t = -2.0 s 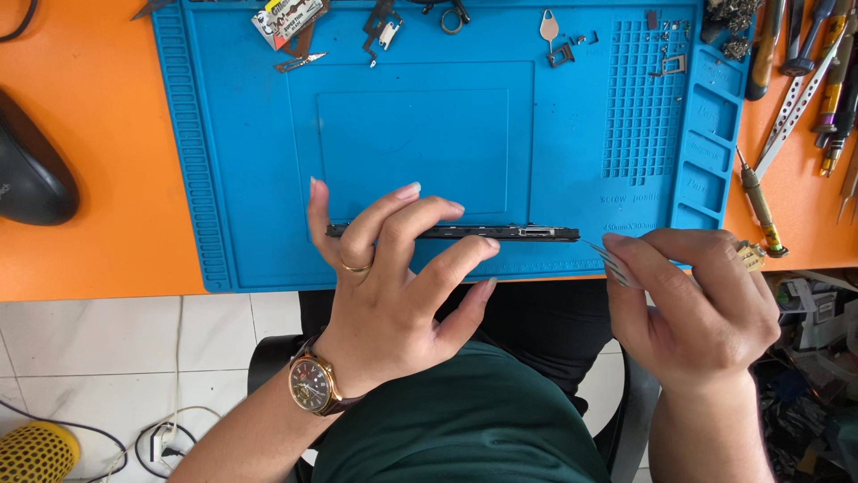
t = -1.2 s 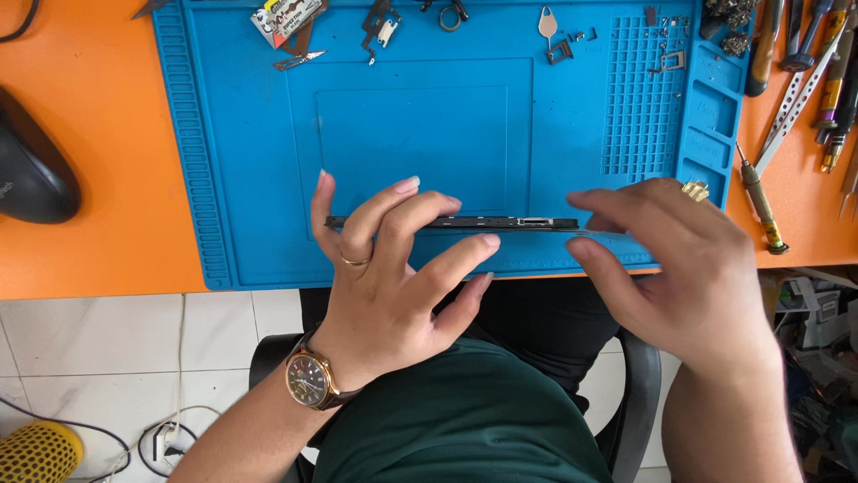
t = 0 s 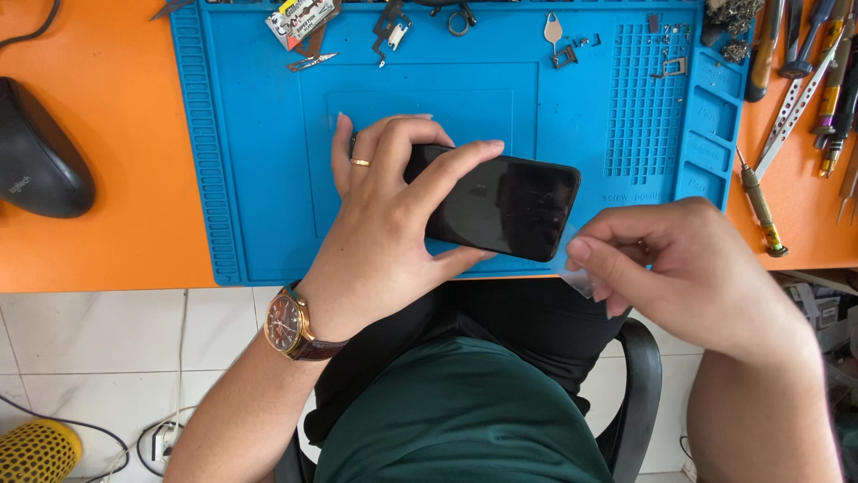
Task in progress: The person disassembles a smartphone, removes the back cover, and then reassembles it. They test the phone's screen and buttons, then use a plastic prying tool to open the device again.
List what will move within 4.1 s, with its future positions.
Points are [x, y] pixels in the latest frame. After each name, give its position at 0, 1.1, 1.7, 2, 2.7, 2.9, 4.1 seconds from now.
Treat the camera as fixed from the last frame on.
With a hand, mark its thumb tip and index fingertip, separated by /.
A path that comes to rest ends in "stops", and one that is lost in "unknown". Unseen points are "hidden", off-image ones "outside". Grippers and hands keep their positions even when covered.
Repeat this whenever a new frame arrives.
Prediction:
black smartphone: [469, 199] [549, 205] [542, 193] [536, 192] [532, 195] [533, 197] [531, 222]
left hand: [495, 257]/[494, 155] [538, 249]/[479, 152] [518, 244]/[471, 148] [516, 239]/[465, 151] [509, 245]/[462, 154] [510, 244]/[462, 155] [524, 254]/[467, 165]
right hand: [580, 251]/[575, 284] [556, 258]/[574, 272] [527, 254]/[547, 268] [515, 256]/[536, 272] [546, 264]/[570, 287] [564, 266]/[593, 294] [524, 281]/[562, 290]

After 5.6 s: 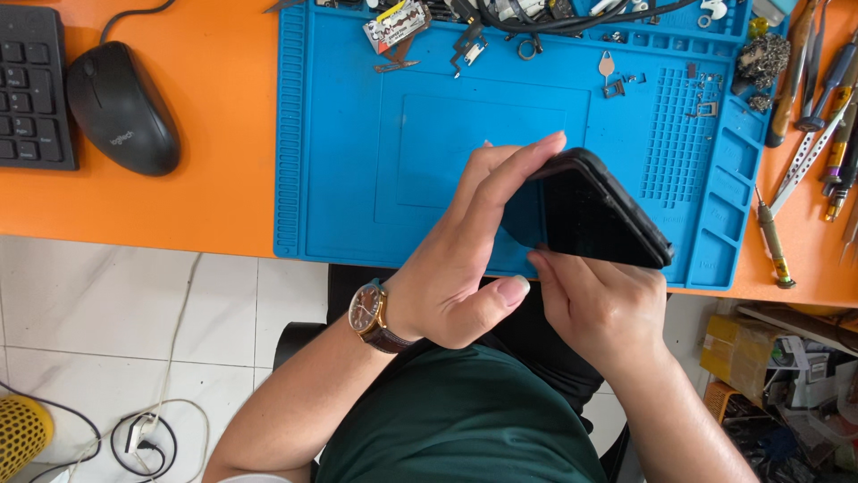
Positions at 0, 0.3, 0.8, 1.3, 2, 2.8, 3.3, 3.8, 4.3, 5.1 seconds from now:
black smartphone: [579, 215] [561, 239] [583, 249] [575, 239] [574, 307] [560, 215] [553, 252] [487, 435] [464, 432] [469, 453]
clear plastic prying sheet with green stripes: hidden hidden [606, 303] [717, 298] [655, 310] hidden hidden hidden hidden hidden
left hand: [526, 283]/[551, 156] [607, 296]/[599, 199] [569, 325]/[585, 216] [517, 215]/[601, 199] [533, 287]/[607, 262] [503, 220]/[583, 209] [474, 228]/[556, 229] [413, 394]/[506, 418] [407, 411]/[483, 430] [413, 433]/[479, 466]
right hand: [537, 263]/[542, 266] [541, 271]/[535, 269] [625, 319]/[628, 304] [761, 309]/[733, 309] [674, 292]/[654, 301] [651, 182]/[651, 228] [613, 282]/[615, 321] [532, 472]/outside [514, 451]/[514, 477] outside

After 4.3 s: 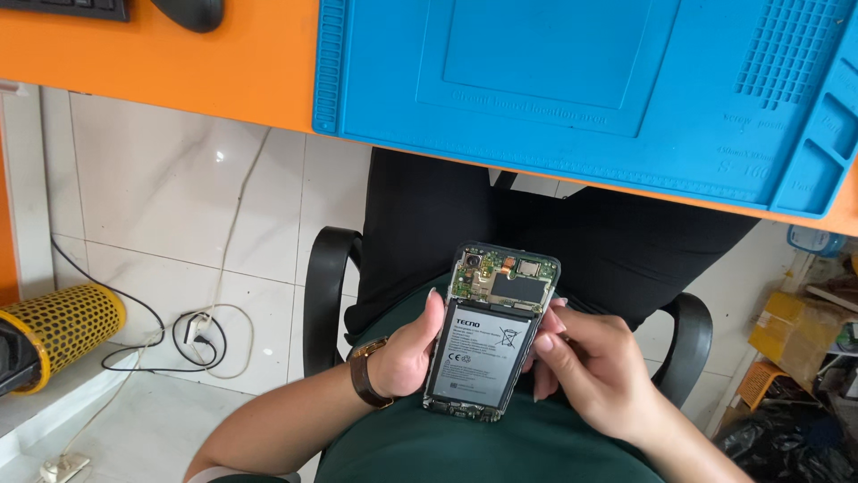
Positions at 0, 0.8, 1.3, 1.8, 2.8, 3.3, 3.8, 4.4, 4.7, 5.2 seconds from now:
black smartphone: [491, 333] [493, 357] [493, 357] [494, 347] [510, 316] [509, 329] [501, 341] [503, 341] [508, 340] [503, 346]
clear plastic prying sheet with green stripes: hidden hidden hidden hidden [596, 328] [596, 333] [596, 345] [599, 351] stops
left hand: [435, 305]/[510, 335] [439, 330]/[501, 373] [438, 330]/[506, 377] [440, 315]/[513, 361] [473, 303]/[558, 242] [455, 325]/[509, 253] [441, 289]/[492, 280] [434, 278]/[495, 280] [444, 285]/[500, 283] [439, 289]/[492, 287]
right hand: [543, 345]/[539, 376] [516, 406]/[529, 417] [511, 418]/[530, 423] [519, 404]/[529, 419] [588, 312]/[603, 295] [647, 385]/[594, 358] [592, 340]/[568, 381] [577, 350]/[560, 377] [580, 335]/[569, 384] [579, 338]/[560, 374]

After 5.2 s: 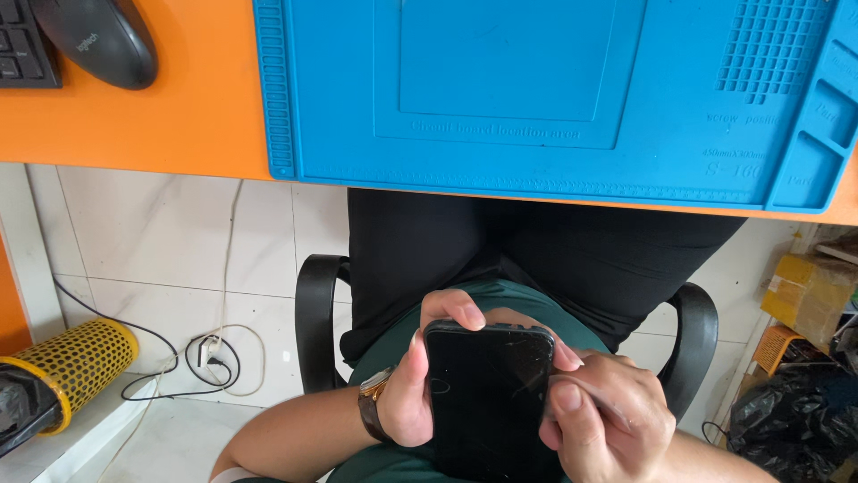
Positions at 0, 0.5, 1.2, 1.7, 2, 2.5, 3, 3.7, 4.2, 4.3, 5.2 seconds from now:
black smartphone: [489, 401] [486, 397] [500, 404] [492, 403] [499, 398] [495, 365] [474, 279] [494, 210] [387, 173] [421, 168] [768, 266]
clear plastic prying sheet with green stripes: [593, 401] [585, 387] [600, 375] [591, 376] [594, 385] [587, 358] [588, 333] [623, 273] [742, 63] stops
left hand: [417, 346]/[474, 335] [418, 341]/[475, 330] [429, 353]/[489, 335] [420, 355]/[482, 341] [431, 344]/[494, 324] [429, 295]/[496, 282] [391, 177]/[469, 139] [377, 111]/[490, 29] [214, 162]/[341, 10] [307, 255]/[408, 62] unknown
right hand: [566, 392]/[553, 423] [556, 390]/[556, 435] [585, 370]/[574, 427] [565, 382]/[552, 426] [571, 397]/[559, 419] [566, 369]/[551, 382] [555, 342]/[559, 376] [618, 267]/[623, 311] [744, 76]/outside [620, 266]/[678, 92] unknown

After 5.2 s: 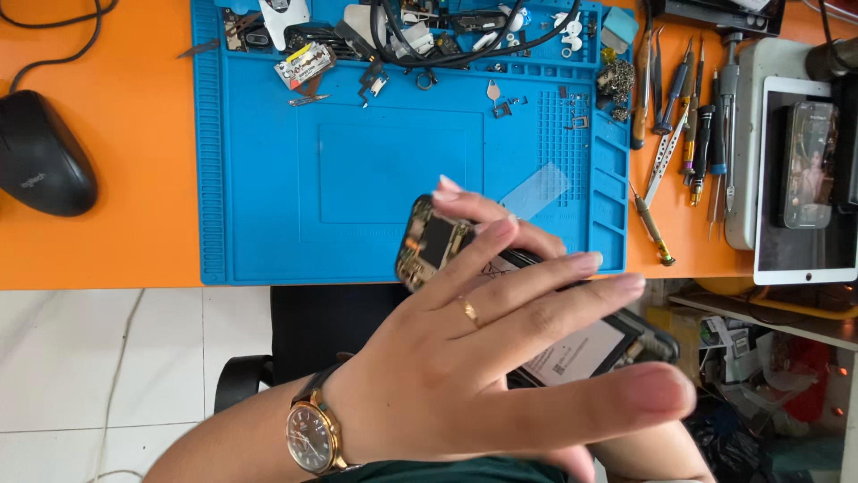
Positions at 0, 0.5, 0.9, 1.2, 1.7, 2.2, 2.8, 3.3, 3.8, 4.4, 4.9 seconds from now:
black smartphone: [534, 306] [465, 274] [431, 265] [447, 276] [448, 281] [447, 250] [435, 211] [451, 218] [459, 223] [446, 221] [450, 228]
left hand: [625, 461]/[650, 351] [419, 249]/[482, 232] [414, 299]/[475, 316] [440, 302]/[466, 271] [440, 303]/[466, 273] [384, 247]/[484, 265] [374, 222]/[469, 215] [388, 225]/[488, 236] [385, 243]/[407, 209] [372, 238]/[426, 216] [389, 274]/[415, 241]
right hand: [518, 334]/[642, 335] [483, 245]/[438, 241] [508, 295]/[494, 300] [494, 304]/[490, 321] [484, 313]/[485, 323] [502, 261]/[496, 268] [517, 236]/[512, 212] [533, 275]/[517, 186] [510, 268]/[490, 223] [444, 321]/[489, 214] [497, 284]/[476, 230]

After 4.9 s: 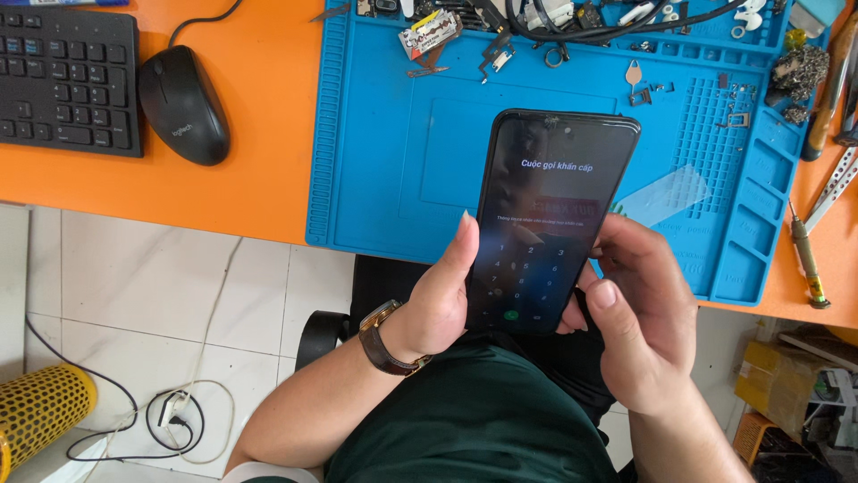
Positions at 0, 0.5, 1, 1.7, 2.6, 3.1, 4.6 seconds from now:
black smartphone: [547, 223] [544, 217] [545, 217] [546, 234] [552, 242] stops
left hand: [473, 262]/[506, 231] [461, 221]/[549, 227] [463, 224]/[537, 223] [473, 280]/[501, 252] [476, 274]/[517, 250] [481, 249]/[558, 252] [482, 289]/[486, 243]
right hand: [603, 297]/[583, 231] [548, 320]/[598, 215] [565, 305]/[588, 214] [492, 334]/[607, 228] [597, 304]/[609, 234] [607, 347]/[604, 222] [667, 354]/[582, 283]

